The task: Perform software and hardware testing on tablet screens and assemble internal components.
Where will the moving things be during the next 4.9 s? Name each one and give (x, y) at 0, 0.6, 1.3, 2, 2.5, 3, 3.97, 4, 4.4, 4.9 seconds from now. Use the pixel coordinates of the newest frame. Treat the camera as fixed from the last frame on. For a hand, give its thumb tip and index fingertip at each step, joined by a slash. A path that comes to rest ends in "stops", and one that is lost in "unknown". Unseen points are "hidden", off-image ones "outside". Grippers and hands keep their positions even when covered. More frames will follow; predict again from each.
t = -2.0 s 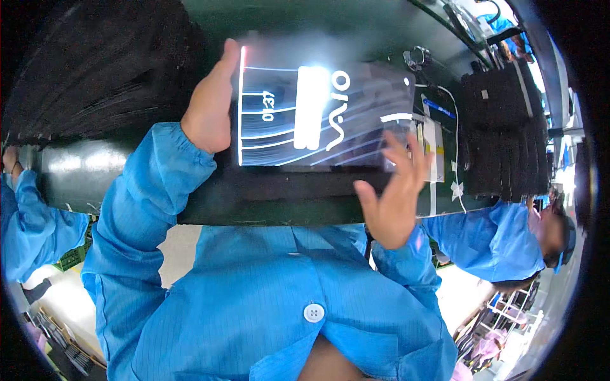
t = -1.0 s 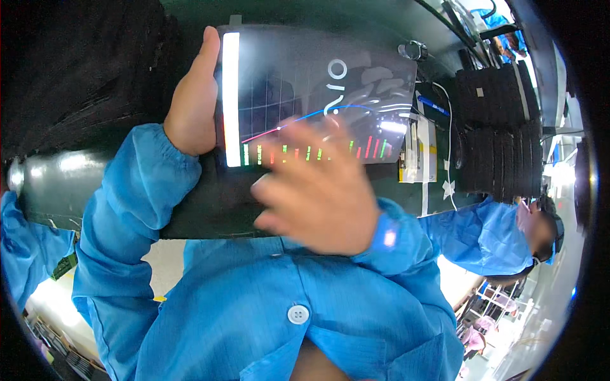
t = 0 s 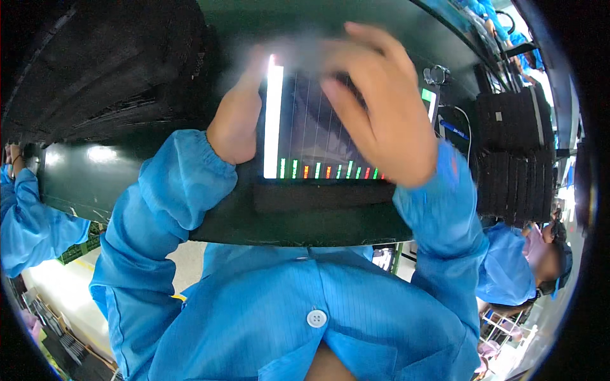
tablet: (322, 124) (353, 104) (346, 124) (349, 123) (352, 122) (339, 119) stops
clear protective film: (322, 124) (387, 142) (390, 158) (360, 176) (327, 125) (327, 125) (391, 182) (383, 185) (351, 187) (333, 121)
left hand: (258, 50)/(307, 65) (290, 79)/(304, 73) (246, 53)/(294, 64) (241, 45)/(311, 62) (285, 110)/(300, 84) (313, 110)/(305, 82) (251, 51)/(292, 64) (254, 51)/(289, 65) (255, 54)/(292, 64) (258, 50)/(296, 59)
right hand: (333, 98)/(337, 81) (272, 155)/(259, 137) (399, 195)/(391, 161) (401, 205)/(393, 183) (435, 174)/(441, 147) (373, 127)/(374, 132) (448, 193)/(450, 190) (441, 199)/(442, 196) (381, 235)/(365, 225) (350, 156)/(343, 118)

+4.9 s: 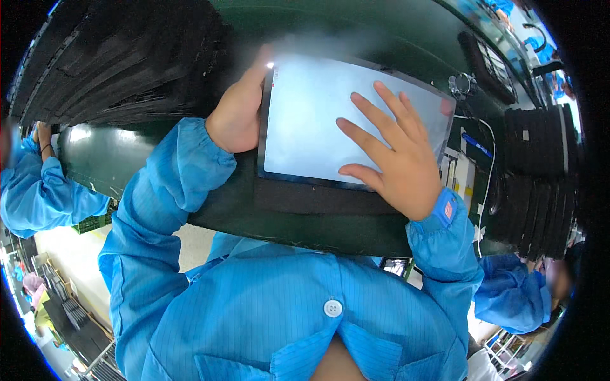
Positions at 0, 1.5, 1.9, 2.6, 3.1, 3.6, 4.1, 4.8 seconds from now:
tablet: (351, 124) (353, 116) (351, 116) (342, 123) (324, 116) (322, 114) (344, 120) (347, 123)
black cable with plug: hidden hidden hidden (468, 137) (493, 178) (491, 181) (481, 176) (476, 177)
left hand: (272, 48)/(312, 59) (259, 44)/(297, 56) (259, 45)/(295, 61) (249, 44)/(295, 62) (232, 45)/(274, 55) (233, 43)/(275, 54) (252, 44)/(300, 56) (255, 43)/(298, 58)
right hand: (361, 161)/(354, 122) (413, 207)/(418, 206) (366, 209)/(375, 204) (448, 138)/(447, 129) (438, 165)/(441, 153) (435, 164)/(437, 152) (429, 163)/(431, 153) (492, 184)/(495, 174)

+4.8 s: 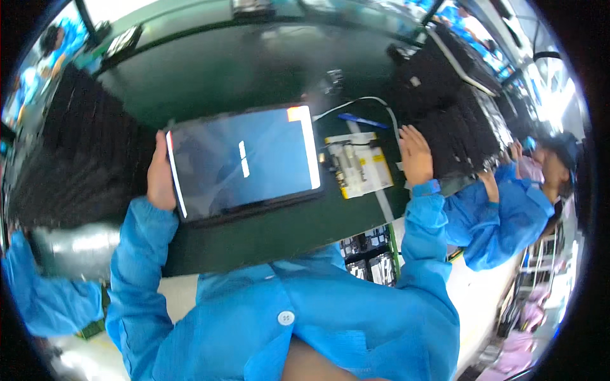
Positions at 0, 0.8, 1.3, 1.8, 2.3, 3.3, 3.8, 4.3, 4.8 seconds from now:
black cable with plug: (348, 144) (348, 144) (348, 144) (348, 144) (335, 137) (322, 139) (348, 143) (348, 143) (332, 145)
right hand: (404, 141)/(402, 131) (343, 152)/(336, 134) (399, 142)/(400, 131) (349, 155)/(342, 135) (322, 141)/(328, 129) (316, 149)/(313, 147) (409, 141)/(410, 127) (365, 170)/(354, 149) (330, 157)/(323, 140)

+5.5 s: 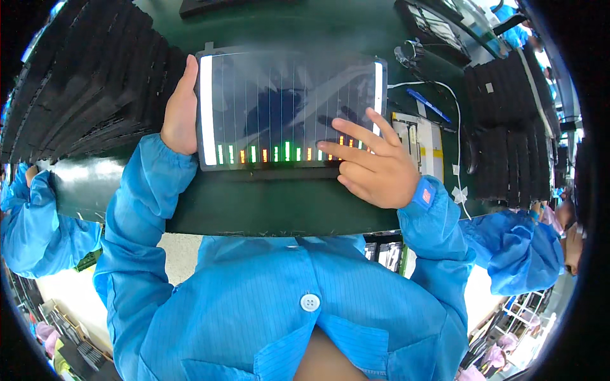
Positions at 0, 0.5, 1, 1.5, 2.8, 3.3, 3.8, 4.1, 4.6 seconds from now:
tablet: (292, 110) (289, 109) (284, 108) (273, 109) (289, 109) (275, 109) (251, 102) (247, 101) (242, 99)
white USB cable: (451, 90) (451, 94) (452, 100) (453, 108) (449, 102) (453, 109) (456, 121) (454, 120) (459, 115)
left hand: (195, 61)/(235, 65) (190, 59)/(234, 64) (184, 61)/(227, 64) (175, 64)/(214, 65) (187, 60)/(233, 64) (166, 69)/(187, 64) (161, 79)/(199, 72) unknown
right hand: (348, 175)/(353, 172) (392, 88)/(389, 78) (390, 76)/(396, 72) (394, 118)/(392, 112) (381, 124)/(384, 110) (368, 127)/(369, 106) (365, 120)/(370, 103) (363, 120)/(367, 105) (377, 104)/(378, 83)

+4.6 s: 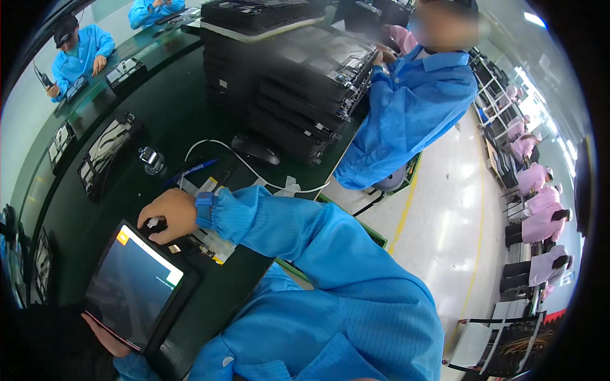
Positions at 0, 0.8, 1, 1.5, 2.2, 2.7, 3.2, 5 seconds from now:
tablet: (132, 286) (133, 284) (133, 279) (134, 274) (132, 275) (130, 273) (127, 281) (138, 285)
left hand: (97, 317)/(86, 307) (89, 312)/(94, 293) (88, 311)/(97, 293) (86, 299)/(99, 280) (85, 299)/(100, 280) (87, 303)/(96, 285) (84, 310)/(88, 297) (86, 309)/(100, 293)
right hand: (155, 239)/(145, 225) (151, 227)/(141, 191) (172, 253)/(158, 219) (181, 254)/(173, 233) (180, 250)/(173, 231) (376, 189)/(390, 158) (396, 122)/(406, 107) (200, 284)/(199, 283)

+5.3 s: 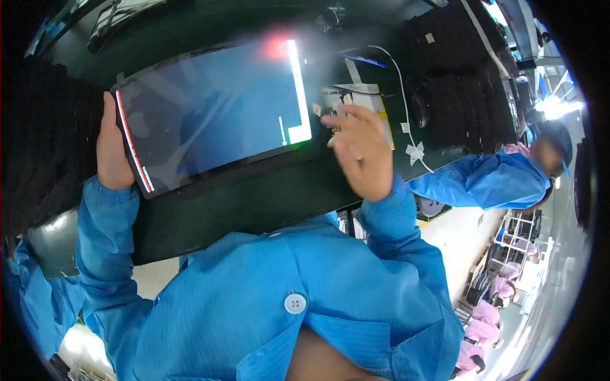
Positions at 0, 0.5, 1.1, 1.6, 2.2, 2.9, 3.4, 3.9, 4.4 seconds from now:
tablet: (212, 112) (211, 117) (213, 115) (214, 113) (201, 111) (275, 162) (231, 136) (240, 122) (215, 99)
black cable with plug: (353, 91) (363, 78) (359, 80) (348, 85) stops
blue pen: (367, 60) (367, 60) (367, 60) (367, 60) (367, 60) (367, 60) (367, 60) (347, 56) (359, 58)
right hand: (335, 148)/(337, 146) (353, 81)/(357, 70) (352, 87)/(348, 80) (335, 138)/(329, 100) (321, 122)/(325, 86) (351, 113)/(334, 94) (306, 103)/(323, 55) (369, 72)/(366, 58) (377, 66)/(374, 56)

